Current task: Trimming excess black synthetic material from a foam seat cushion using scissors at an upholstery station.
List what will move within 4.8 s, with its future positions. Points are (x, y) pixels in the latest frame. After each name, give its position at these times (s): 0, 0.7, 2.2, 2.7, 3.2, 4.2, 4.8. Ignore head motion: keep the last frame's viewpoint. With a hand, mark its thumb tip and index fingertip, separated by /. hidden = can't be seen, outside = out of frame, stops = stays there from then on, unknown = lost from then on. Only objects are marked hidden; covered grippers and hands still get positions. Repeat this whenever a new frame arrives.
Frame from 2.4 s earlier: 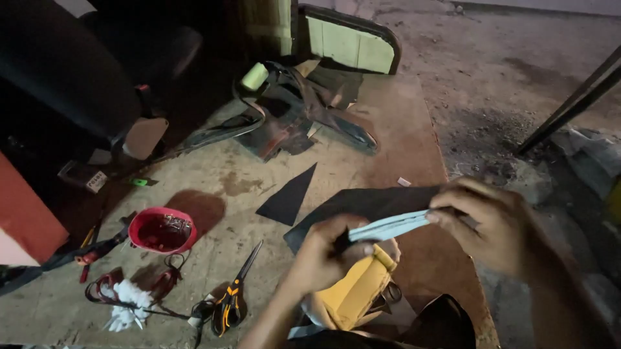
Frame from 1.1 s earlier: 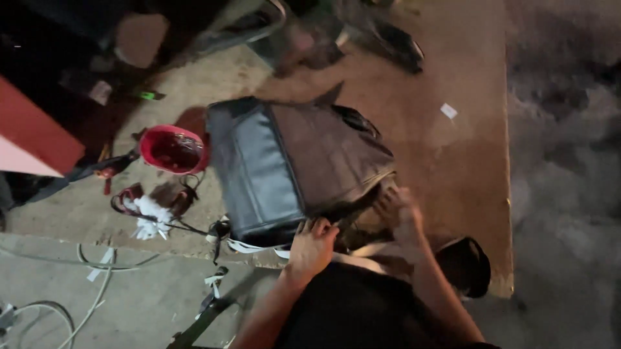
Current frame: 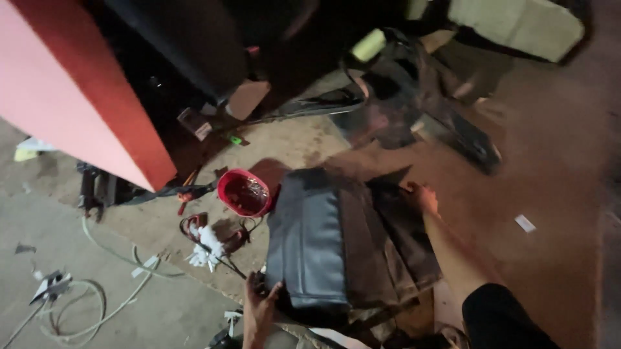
black foam-lined seat cover: (340, 242) (490, 191) (456, 258) (442, 257) (431, 251) (386, 265) (376, 251)
orange and black scissors: hidden (295, 261) (296, 295) (323, 319) (337, 313) (320, 279) (281, 286)
left hand: (280, 283)/(258, 271) (298, 260)/(292, 258) (292, 320)/(292, 326) (331, 346)/(326, 341) (347, 342)/(342, 333) (338, 297)/(331, 277) (305, 304)/(296, 289)
right hand: (404, 191)/(409, 184) outside outside/(544, 321) outside/(513, 327) (522, 319)/(490, 321) (450, 259)/(448, 244) (444, 163)/(444, 158)

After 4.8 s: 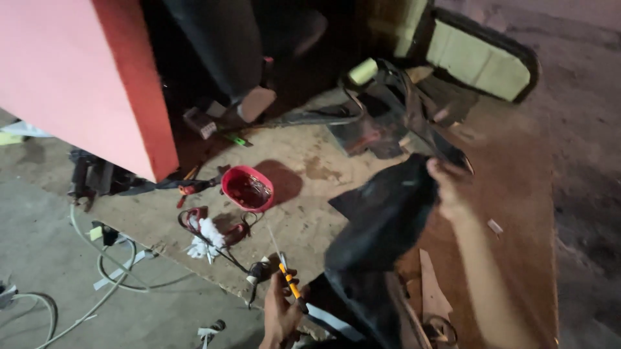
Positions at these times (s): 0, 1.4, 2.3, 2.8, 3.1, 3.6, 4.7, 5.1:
black foam-lined seat cover: (374, 238) (418, 304) (415, 319) (409, 338) (416, 336) (393, 334) outside (370, 318)
orange and black scissors: (284, 269) (244, 255) (268, 297) (260, 311) (262, 302) (250, 321) (270, 316) (249, 256)
left hand: (306, 289)/(296, 276) (291, 301)/(289, 287) (316, 313)/(318, 290) (299, 302)/(284, 293) (297, 311)/(292, 302) (276, 348)/(271, 324) outside/(289, 318) (282, 272)/(270, 253)
right hand: (432, 161)/(430, 159) (417, 159)/(416, 180) (433, 229)/(426, 226) outside/(459, 329) (436, 256)/(426, 215) (376, 242)/(365, 233) (360, 285)/(349, 258) (367, 252)/(357, 239)

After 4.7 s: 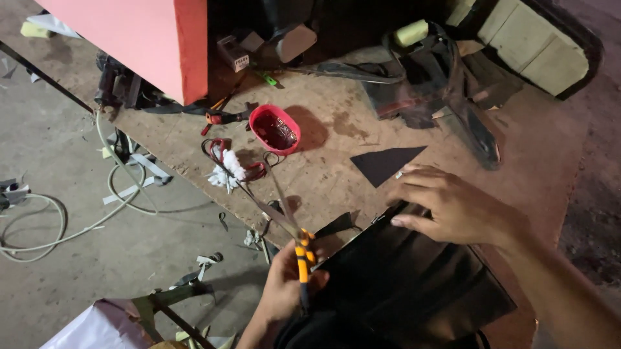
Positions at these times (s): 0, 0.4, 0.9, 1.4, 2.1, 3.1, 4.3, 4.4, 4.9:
black foam-lined seat cover: (403, 286) (404, 254) (381, 237) (392, 222) (396, 221) (402, 220) (404, 219) (405, 219) (409, 221)
orange and black scissors: (302, 239) (292, 181) (235, 187) (342, 261) (353, 248) (344, 225) (344, 226) (343, 224) (389, 174)
left hand: (327, 274)/(318, 245) (322, 201)/(311, 182) (277, 193)/(277, 196) (342, 284)/(337, 274) (332, 261)/(330, 262) (333, 244)/(334, 236) (340, 244)/(336, 236) (333, 245)/(331, 222) (356, 173)/(381, 141)
right hand: (397, 225)/(389, 201) (417, 193)/(407, 180) (418, 224)/(415, 227) (442, 220)/(431, 207) (449, 224)/(436, 218) (465, 222)/(465, 215) (469, 227)/(468, 224) (468, 228)/(463, 222) (443, 241)/(443, 222)

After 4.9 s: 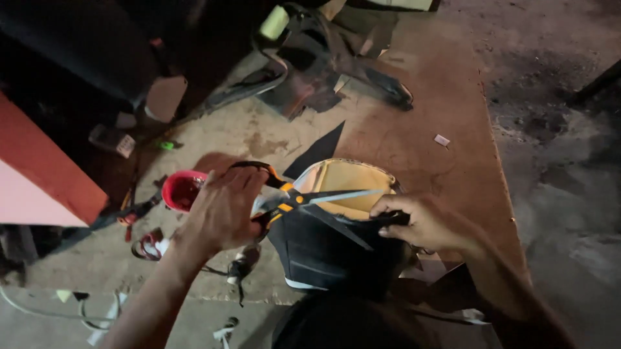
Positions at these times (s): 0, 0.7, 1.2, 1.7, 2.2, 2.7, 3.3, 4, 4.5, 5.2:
black foam-lined seat cover: (340, 233) (348, 227) (351, 236) (345, 232) (354, 228) (344, 236) (336, 268) (288, 312) (284, 301) (274, 245)
orange and black scissors: (296, 200) (289, 194) (287, 194) (294, 207) (295, 217) (270, 269) outside outside outside (322, 326)
left hand: (265, 218)/(269, 174) (258, 219)/(261, 198) (254, 216)/(267, 191) (256, 215)/(266, 195) (254, 229)/(262, 212) (240, 289)/(232, 281) outside outside outside (350, 340)/(343, 343)
right hand: (378, 234)/(369, 214) (398, 210)/(389, 178) (387, 219)/(377, 182) (381, 238)/(366, 189) (378, 246)/(353, 198) (369, 258)/(369, 246) (326, 275)/(317, 261) outside/(243, 340) (254, 343)/(229, 333) (266, 297)/(239, 292)

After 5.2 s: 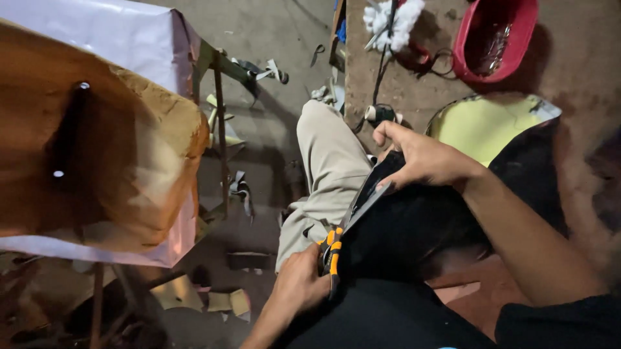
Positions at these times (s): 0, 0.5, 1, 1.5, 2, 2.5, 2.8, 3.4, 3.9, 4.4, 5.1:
black foam-lined seat cover: (456, 204) (440, 228) (439, 232) (435, 226) (450, 234) (422, 229) (423, 230) (428, 229) (447, 235) (445, 234) (436, 225)
orange and black scissors: (336, 236) (330, 256) (329, 255) (328, 251) (335, 258) (347, 270) (346, 276) (347, 282) (345, 262) (338, 263) (328, 260)
left hand: (331, 274)/(322, 259) (325, 291)/(314, 292) (322, 296)/(313, 285) (322, 289)/(313, 282) (323, 295)/(311, 279) (326, 292)/(315, 273) (323, 291)/(314, 273) (326, 297)/(317, 276) (333, 301)/(317, 271) (318, 305)/(311, 287) (322, 304)/(306, 294)
right hand: (378, 189)/(380, 148) (370, 209)/(370, 168) (364, 216)/(366, 176) (360, 211)/(364, 172) (378, 236)/(371, 212) (432, 302)/(423, 275) (429, 312)/(432, 303) (422, 300)/(443, 289) (398, 255)/(417, 225) (385, 249)/(393, 209) (363, 231)/(365, 192)

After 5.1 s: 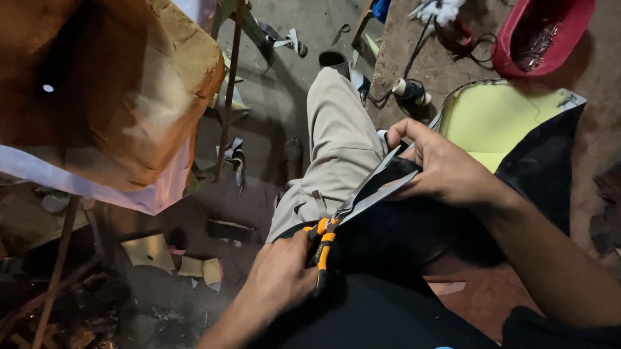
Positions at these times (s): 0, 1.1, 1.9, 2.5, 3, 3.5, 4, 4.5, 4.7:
black foam-lined seat cover: (466, 194) (471, 194) (475, 202) (473, 206) (450, 206) (463, 191) (553, 246) hidden (613, 171)
orange and black scissors: (331, 224) (341, 212) (342, 208) (344, 204) (312, 189) (330, 188) (414, 98) hidden outside
left hand: (317, 266)/(302, 255) (332, 253)/(309, 240) (316, 251)/(309, 238) (325, 241)/(314, 231) (322, 240)/(318, 225) (347, 226)/(341, 207) (426, 148)/(426, 134) unknown
right hand: (383, 191)/(392, 151) (388, 197)/(397, 150) (384, 195)/(400, 146) (383, 194)/(400, 145) (411, 171)/(408, 167) (508, 146)/(511, 151) outside unknown

